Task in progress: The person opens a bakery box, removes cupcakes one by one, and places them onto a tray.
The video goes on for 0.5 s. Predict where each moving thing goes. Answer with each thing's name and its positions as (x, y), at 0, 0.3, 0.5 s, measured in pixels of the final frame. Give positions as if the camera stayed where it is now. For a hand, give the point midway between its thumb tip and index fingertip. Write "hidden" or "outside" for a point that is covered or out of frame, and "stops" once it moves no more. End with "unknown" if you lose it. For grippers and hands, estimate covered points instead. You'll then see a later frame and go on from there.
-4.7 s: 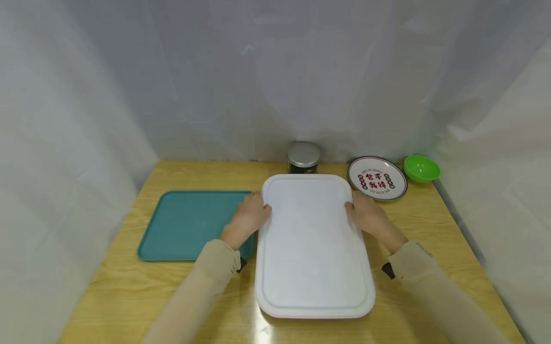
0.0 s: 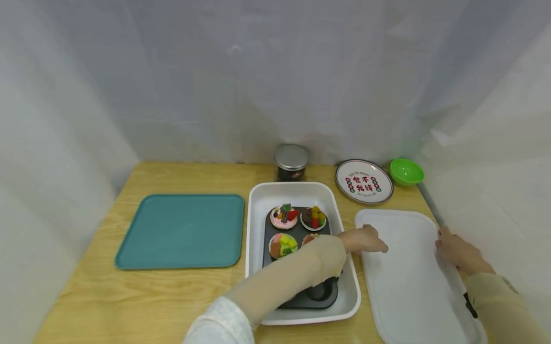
left hand: (368, 237) (359, 223) unknown
right hand: (428, 235) (425, 223) unknown

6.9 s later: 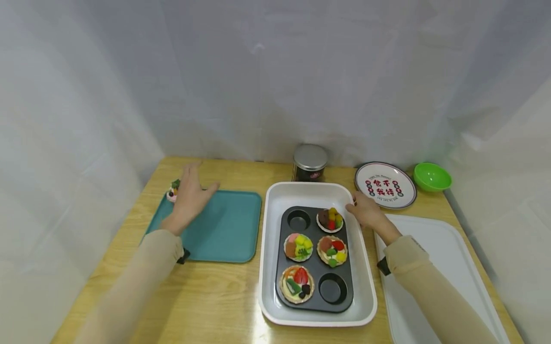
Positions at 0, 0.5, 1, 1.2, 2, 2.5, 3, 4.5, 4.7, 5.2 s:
cupcake with yellow and green fruit: (298, 247) (298, 247) (298, 247) (298, 247) (300, 248) (299, 246) (292, 222) (214, 189) stops
left hand: (207, 170) (276, 202) (294, 237) (295, 241) (295, 247) (295, 245) (288, 221) (214, 187) stops

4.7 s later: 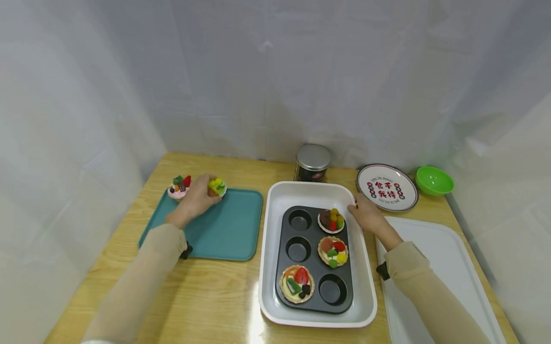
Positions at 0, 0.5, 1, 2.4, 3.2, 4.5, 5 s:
cream cupcake with strawberry and blackberry: (298, 284) (298, 284) (298, 284) (298, 284) (298, 285) (300, 271) (279, 221)
left hand: (214, 186) (214, 186) (227, 171) (299, 269) (295, 283) (298, 270) (278, 222)

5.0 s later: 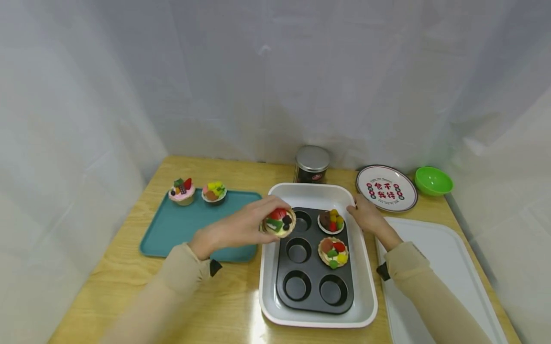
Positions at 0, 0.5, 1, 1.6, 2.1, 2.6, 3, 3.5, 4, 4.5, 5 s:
cream cupcake with strawberry and blackberry: (279, 222) (252, 191) (245, 190) (246, 193) stops
left hand: (278, 223) (253, 191) (244, 187) (245, 191) (246, 191) (277, 182) (312, 213) (331, 234) (333, 248) (329, 252) (327, 252)

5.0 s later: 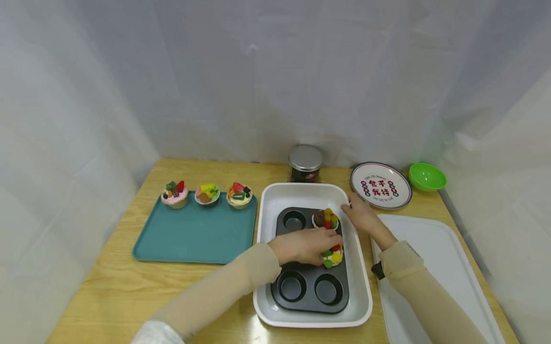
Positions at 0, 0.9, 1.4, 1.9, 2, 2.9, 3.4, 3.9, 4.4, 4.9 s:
cupcake with red, yellow and green fruit: (330, 253) (331, 247) (322, 230) (301, 220) (294, 218) (219, 213) (191, 219) (181, 222) (181, 222) (179, 226)
left hand: (321, 252) (325, 248) (315, 229) (298, 220) (293, 218) (225, 211) (196, 215) (187, 217) (187, 217) (207, 196)

